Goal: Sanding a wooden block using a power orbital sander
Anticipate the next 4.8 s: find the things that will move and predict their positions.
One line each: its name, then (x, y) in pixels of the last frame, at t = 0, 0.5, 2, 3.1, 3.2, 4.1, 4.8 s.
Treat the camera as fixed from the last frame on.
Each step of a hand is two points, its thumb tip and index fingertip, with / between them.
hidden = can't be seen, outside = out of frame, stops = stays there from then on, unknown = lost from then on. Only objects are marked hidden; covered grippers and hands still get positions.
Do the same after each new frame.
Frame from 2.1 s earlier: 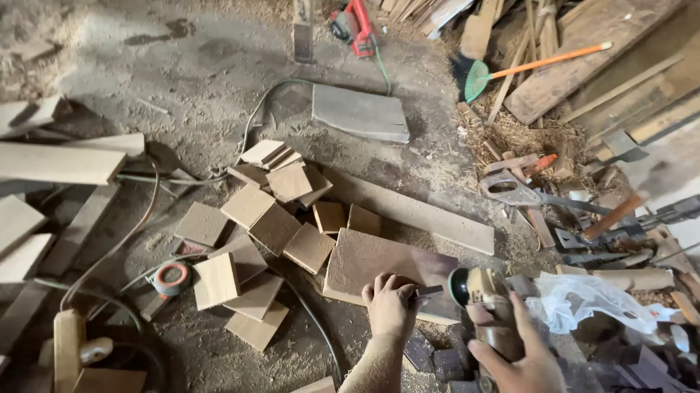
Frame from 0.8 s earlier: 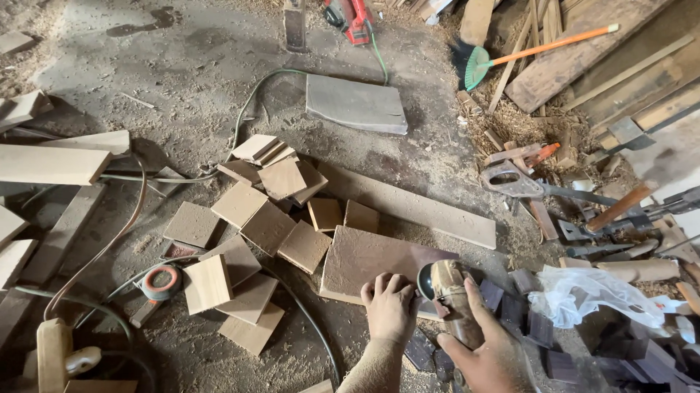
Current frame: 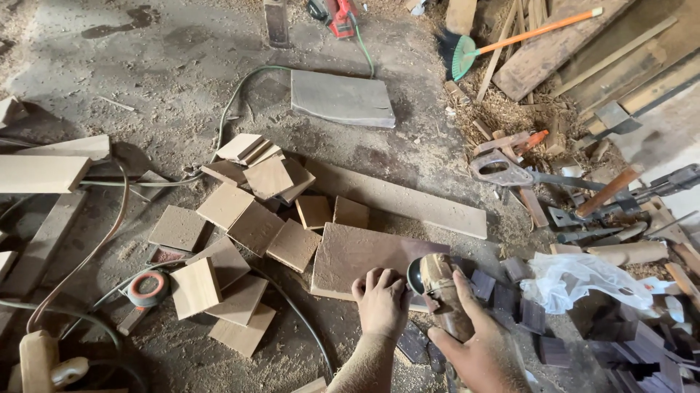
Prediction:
handheld power sander (angle grinder style): (448, 305) (454, 302) (468, 308) (475, 304) (480, 305) (470, 308) (463, 307)
small dark wooden block: (411, 288) (412, 286) (414, 278) (418, 276) (423, 276) (417, 280) (414, 281)
right hand: (438, 338)/(459, 274) (439, 331)/(468, 267) (450, 328)/(480, 269) (457, 322)/(485, 266) (463, 322)/(498, 266) (452, 328)/(478, 271) (442, 326)/(475, 265)

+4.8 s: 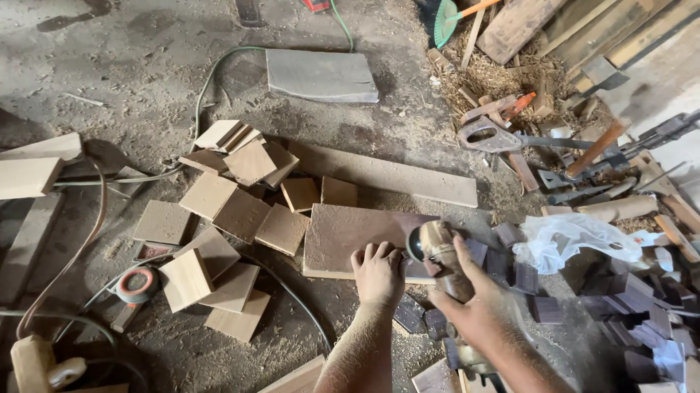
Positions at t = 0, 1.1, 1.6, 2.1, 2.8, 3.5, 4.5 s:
handheld power sander (angle grinder style): (453, 275) (479, 265) (473, 273) (460, 274) (447, 275) (488, 269) (469, 274)
small dark wooden block: (405, 255) (412, 251) (417, 258) (410, 255) (407, 259) (416, 251) (419, 254)
right hand: (433, 296)/(462, 234) (457, 279)/(497, 224) (452, 294)/(485, 232) (443, 295)/(472, 237) (429, 297)/(458, 236) (468, 290)/(505, 231) (452, 295)/(482, 237)

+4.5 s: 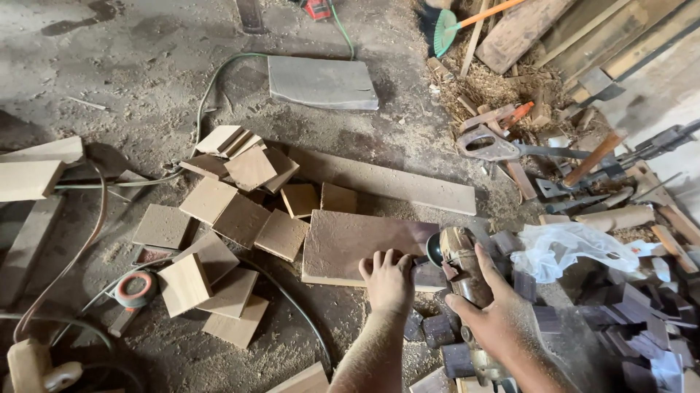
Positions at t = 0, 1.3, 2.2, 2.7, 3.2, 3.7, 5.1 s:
handheld power sander (angle grinder style): (469, 282) (459, 279) (456, 280) (500, 279) (483, 287) (454, 283) (485, 293)
left hand: (420, 265)/(412, 260) (419, 262)/(409, 260) (416, 262)/(409, 259) (413, 267)/(410, 260) (410, 265)/(409, 262) (408, 266)/(404, 261) (407, 260)/(402, 241)
right hand: (452, 303)/(482, 246) (446, 304)/(468, 247) (442, 300)/(467, 245) (479, 297)/(519, 242) (465, 307)/(498, 247) (439, 304)/(464, 246) (467, 305)/(502, 257)

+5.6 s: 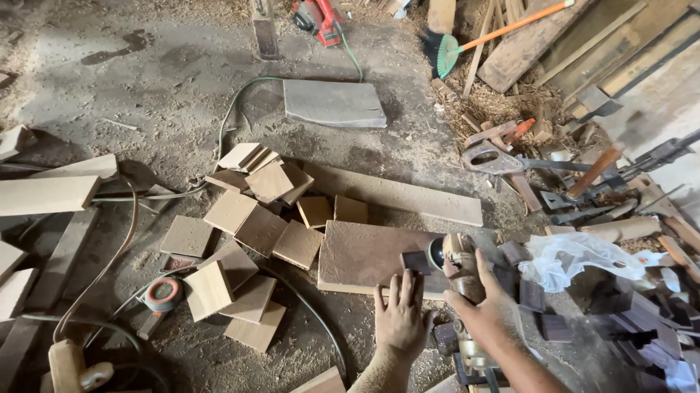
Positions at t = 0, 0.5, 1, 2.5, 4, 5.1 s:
handheld power sander (angle grinder style): (466, 284) (441, 278) (431, 276) (430, 279) (435, 282) (490, 284)
left hand: (435, 310)/(420, 272) (435, 309)/(415, 273) (427, 312)/(421, 278) (429, 319)/(423, 282) (432, 320)/(423, 282) (427, 291)/(400, 261)
right hand: (449, 297)/(484, 252) (434, 293)/(452, 241) (421, 291)/(440, 240) (421, 295)/(439, 246) (425, 298)/(446, 249) (472, 298)/(504, 251)

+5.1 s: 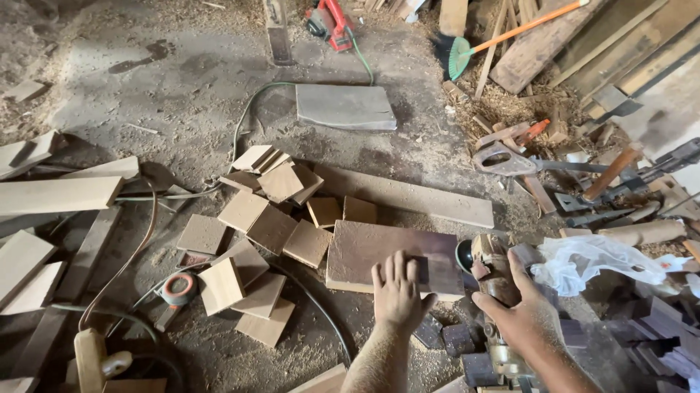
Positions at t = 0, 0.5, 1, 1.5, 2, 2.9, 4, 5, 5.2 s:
handheld power sander (angle grinder style): (497, 286) (477, 286) (453, 280) (438, 279) (444, 278) (498, 274) (455, 280) (442, 279) (460, 281)
left hand: (435, 292)/(407, 262) (436, 302)/(416, 265) (442, 316)/(419, 276) (431, 321)/(423, 284) (441, 321)/(423, 283) (421, 275)/(402, 252) (434, 317)/(422, 277) stops
right hand: (478, 299)/(512, 253) (459, 297)/(495, 252) (444, 295)/(466, 246) (428, 292)/(450, 244) (431, 291)/(457, 245) (479, 289)/(515, 238) (444, 295)/(469, 248) (428, 289)/(456, 243) (447, 294)/(473, 248)

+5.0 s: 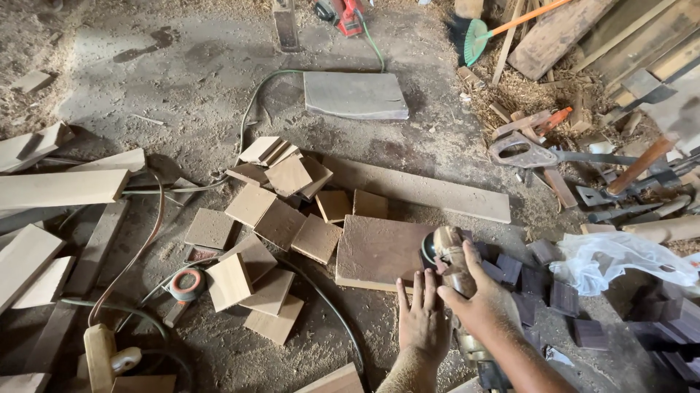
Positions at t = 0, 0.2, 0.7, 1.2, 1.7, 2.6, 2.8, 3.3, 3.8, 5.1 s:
handheld power sander (angle grinder style): (458, 277) (477, 280) (504, 284) (495, 282) (475, 278) (453, 281) (474, 280) (539, 291) (556, 305) (605, 335)
left hand: (451, 313)/(441, 277) (453, 318)/(437, 277) (439, 281)/(424, 263) (448, 298)/(440, 262) (455, 314)/(438, 273) (453, 321)/(440, 283) (457, 316)/(438, 275) (442, 283)/(428, 261) (454, 289)/(420, 252) unknown
right hand: (443, 288)/(473, 239) (463, 292)/(491, 244) (485, 298)/(523, 248) (475, 297)/(514, 247) (462, 292)/(490, 242) (443, 300)/(465, 247) (461, 295)/(488, 245) (514, 301)/(563, 249) (533, 321)/(576, 264) (578, 348)/(623, 288)

